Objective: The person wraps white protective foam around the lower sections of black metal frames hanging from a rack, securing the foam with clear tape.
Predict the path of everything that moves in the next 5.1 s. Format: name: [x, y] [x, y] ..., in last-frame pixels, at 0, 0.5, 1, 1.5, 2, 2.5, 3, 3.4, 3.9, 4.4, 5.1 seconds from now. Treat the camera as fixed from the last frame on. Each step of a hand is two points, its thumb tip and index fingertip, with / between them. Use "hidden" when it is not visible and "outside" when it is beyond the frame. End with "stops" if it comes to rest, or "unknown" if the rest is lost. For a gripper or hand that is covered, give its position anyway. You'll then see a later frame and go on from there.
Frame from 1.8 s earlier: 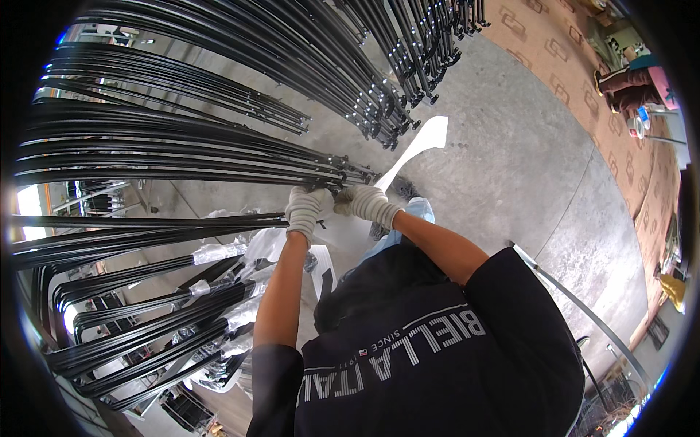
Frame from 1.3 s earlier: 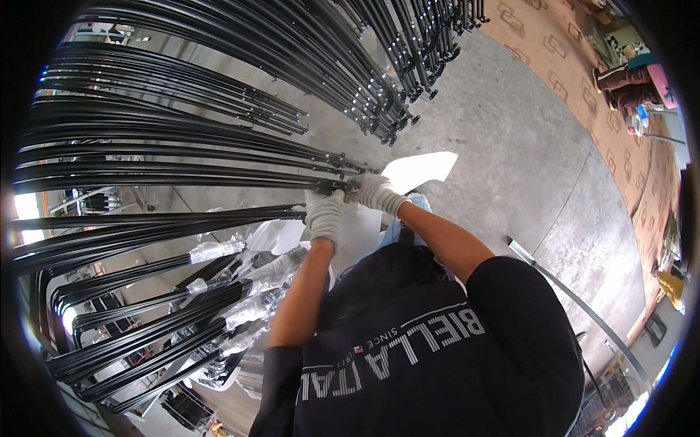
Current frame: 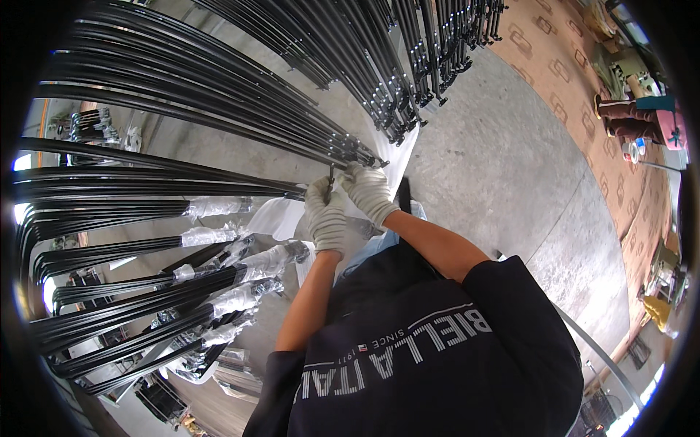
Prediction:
white foam sheet: [361, 219] [363, 198] [355, 199] [350, 222] [351, 234] [352, 230] [354, 231] [362, 227] [363, 224] [354, 227] [360, 214]
small bundle of black metal frames: [159, 177] [158, 176] [165, 161] [165, 158] [227, 142] [234, 108] [246, 83] [250, 75] [247, 75] [234, 87] [242, 89]
left hand: [334, 189]/[327, 180] [319, 202]/[306, 199] [297, 199]/[292, 193] [298, 214]/[295, 210] [308, 227]/[306, 224] [310, 224]/[302, 223] [308, 218]/[311, 215] [311, 211]/[318, 205] [318, 216]/[320, 204] [317, 202]/[309, 201] [332, 190]/[329, 182]
right hand: [342, 178]/[349, 171] [339, 165]/[340, 163] [346, 148]/[344, 148] [317, 189]/[305, 186] [333, 201]/[325, 195] [352, 199]/[353, 192] [340, 193]/[333, 188] [353, 194]/[349, 190] [357, 192]/[353, 186] [344, 196]/[347, 182] [341, 196]/[329, 179]

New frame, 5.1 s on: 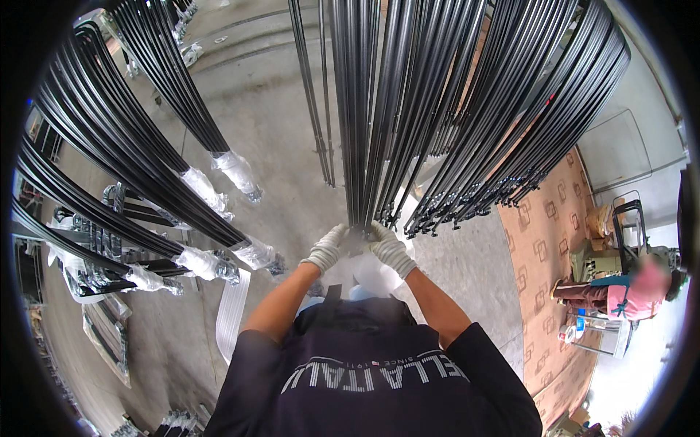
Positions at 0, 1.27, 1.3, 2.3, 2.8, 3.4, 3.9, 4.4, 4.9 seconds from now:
white foam sheet: [361, 268] [395, 272] [397, 273] [383, 264] [390, 268] [347, 253] [343, 265] [360, 264] [366, 270]
small bundle of black metal frames: [355, 115] [329, 129] [330, 129] [309, 127] [305, 119] [300, 132] [354, 132] [352, 129] [364, 110]
left hand: [349, 236]/[352, 229] [386, 246]/[381, 235] [383, 245]/[374, 234] [357, 236]/[346, 219] [348, 232]/[349, 231] [317, 238]/[315, 229] [337, 251]/[318, 235] [347, 255]/[320, 215] [361, 255]/[349, 234]
right hand: [361, 245]/[361, 227] [384, 248]/[376, 240] [380, 249]/[372, 240] [394, 243]/[392, 237] [411, 242]/[410, 238] [342, 205]/[343, 201] [288, 231]/[290, 233] [324, 217]/[314, 224] [372, 255]/[375, 241]

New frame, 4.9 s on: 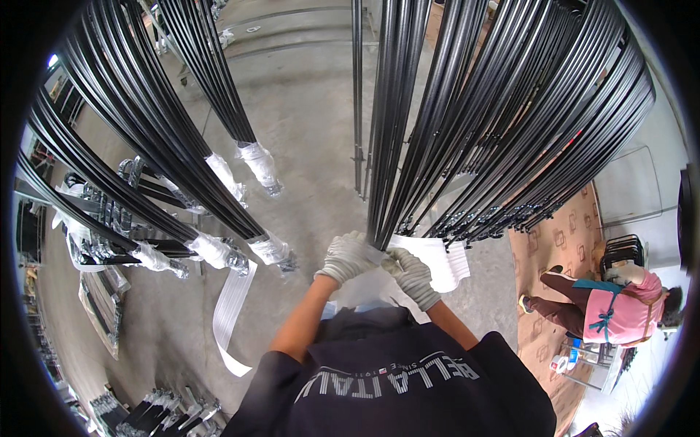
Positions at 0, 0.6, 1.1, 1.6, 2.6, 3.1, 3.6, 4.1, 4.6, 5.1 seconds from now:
white foam sheet: [377, 279] [371, 272] [375, 271] [373, 283] [386, 280] [388, 266] [380, 261] [392, 267] [382, 269] [381, 267]
small bundle of black metal frames: [396, 120] [402, 110] [409, 108] [384, 109] [404, 89] [380, 117] [363, 131] [413, 129] stops
large bundle of black metal frames: [446, 152] [446, 152] [446, 152] [446, 152] [446, 152] [446, 152] [418, 121] [421, 119] [407, 106] [405, 109]
left hand: [375, 263]/[365, 241] [349, 246]/[356, 232] [333, 260]/[325, 255] [396, 240]/[394, 234] [392, 215]/[393, 202] [386, 218]/[386, 202] [374, 228]/[378, 214] [390, 239]/[385, 231] [386, 233]/[380, 225] [376, 240]/[375, 232]
right hand: [385, 265]/[390, 251] [381, 229]/[381, 225] [386, 229]/[386, 227] [378, 233]/[376, 224] [404, 261]/[402, 253] [409, 260]/[405, 254] [396, 250]/[399, 248] [396, 241]/[398, 242] stops

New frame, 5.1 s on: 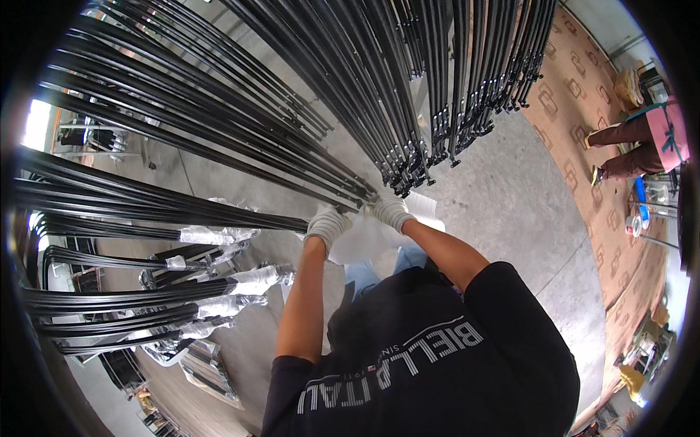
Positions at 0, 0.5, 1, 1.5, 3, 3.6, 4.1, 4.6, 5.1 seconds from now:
white foam sheet: [366, 238] [369, 236] [377, 229] [385, 216] [368, 252] [373, 248] [373, 247] [381, 237] [377, 235]
large bundle of black metal frames: [213, 126] [213, 124] [216, 123] [210, 124] [212, 178] [221, 164] [221, 161] [229, 145] [221, 141]
left hand: [343, 217]/[340, 208] [338, 218]/[340, 207] [351, 232]/[355, 225] [367, 197]/[367, 184] [339, 224]/[336, 216] [362, 222]/[354, 211] [346, 231]/[341, 217] [363, 204]/[350, 193] [351, 207]/[355, 204]
right hand: [363, 206]/[372, 205] [366, 209]/[375, 206] [368, 195]/[374, 192] [368, 184]/[364, 185] [359, 214]/[360, 212] [367, 212]/[361, 203] [377, 207]/[375, 203] [384, 198]/[384, 192] [381, 204]/[380, 198]

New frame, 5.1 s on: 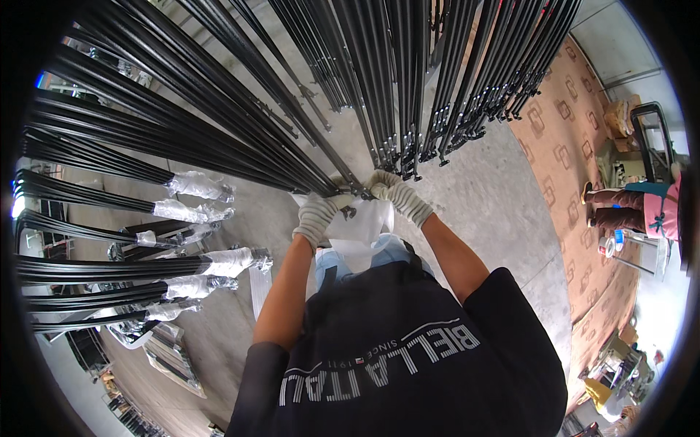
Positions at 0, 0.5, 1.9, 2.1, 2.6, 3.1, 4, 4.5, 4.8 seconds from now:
white foam sheet: [361, 224] [357, 232] [355, 236] [358, 235] [354, 235] [349, 241] [353, 239] [361, 232] [358, 226]
large bundle of black metal frames: [224, 98] [218, 113] [205, 128] [200, 126] [183, 107] [165, 79] [202, 144] stops
left hand: [337, 194]/[341, 191] [346, 208]/[334, 202] [347, 209]/[342, 203] [346, 208]/[337, 190] [348, 207]/[346, 196] [340, 205]/[339, 193] [343, 206]/[347, 195] [338, 211]/[345, 203] [343, 201]/[344, 199]
right hand: [367, 193]/[367, 187] [359, 207]/[356, 200] [359, 214]/[356, 202] [363, 208]/[360, 197] [374, 209]/[375, 188] [362, 211]/[353, 194] [367, 216]/[365, 208] [361, 199]/[361, 194] [356, 192]/[358, 186]

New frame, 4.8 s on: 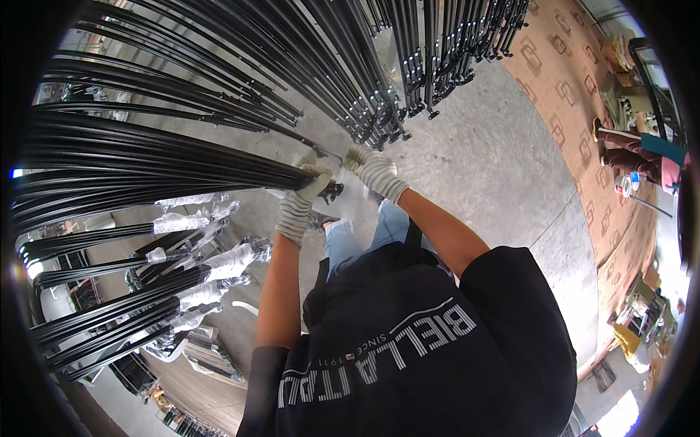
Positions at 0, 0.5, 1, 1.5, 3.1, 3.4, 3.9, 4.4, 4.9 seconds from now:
white foam sheet: [352, 199] [347, 194] [349, 196] [345, 201] [356, 218] [351, 217] [366, 210] stops
small bundle of black metal frames: [148, 186] [148, 186] [148, 186] [148, 186] [148, 186] [148, 186] [148, 186] [148, 186] [195, 184]
large bundle of black metal frames: [170, 153] [164, 165] [168, 169] [170, 170] [209, 145] [253, 134] [277, 112] [279, 101] [291, 85]
left hand: [326, 178]/[328, 175] [321, 177]/[303, 153] [321, 176]/[318, 169] [325, 178]/[323, 156] [335, 197]/[302, 210] [330, 199]/[306, 209] [334, 200]/[315, 204] [339, 206]/[322, 208] [309, 201]/[296, 182]
right hand: [344, 164]/[346, 157] [329, 161]/[330, 158] [334, 162]/[334, 162] [341, 166]/[341, 167] [316, 184]/[318, 184] [321, 185]/[323, 187] [340, 201]/[335, 196] [337, 183]/[332, 183] [357, 163]/[349, 165]

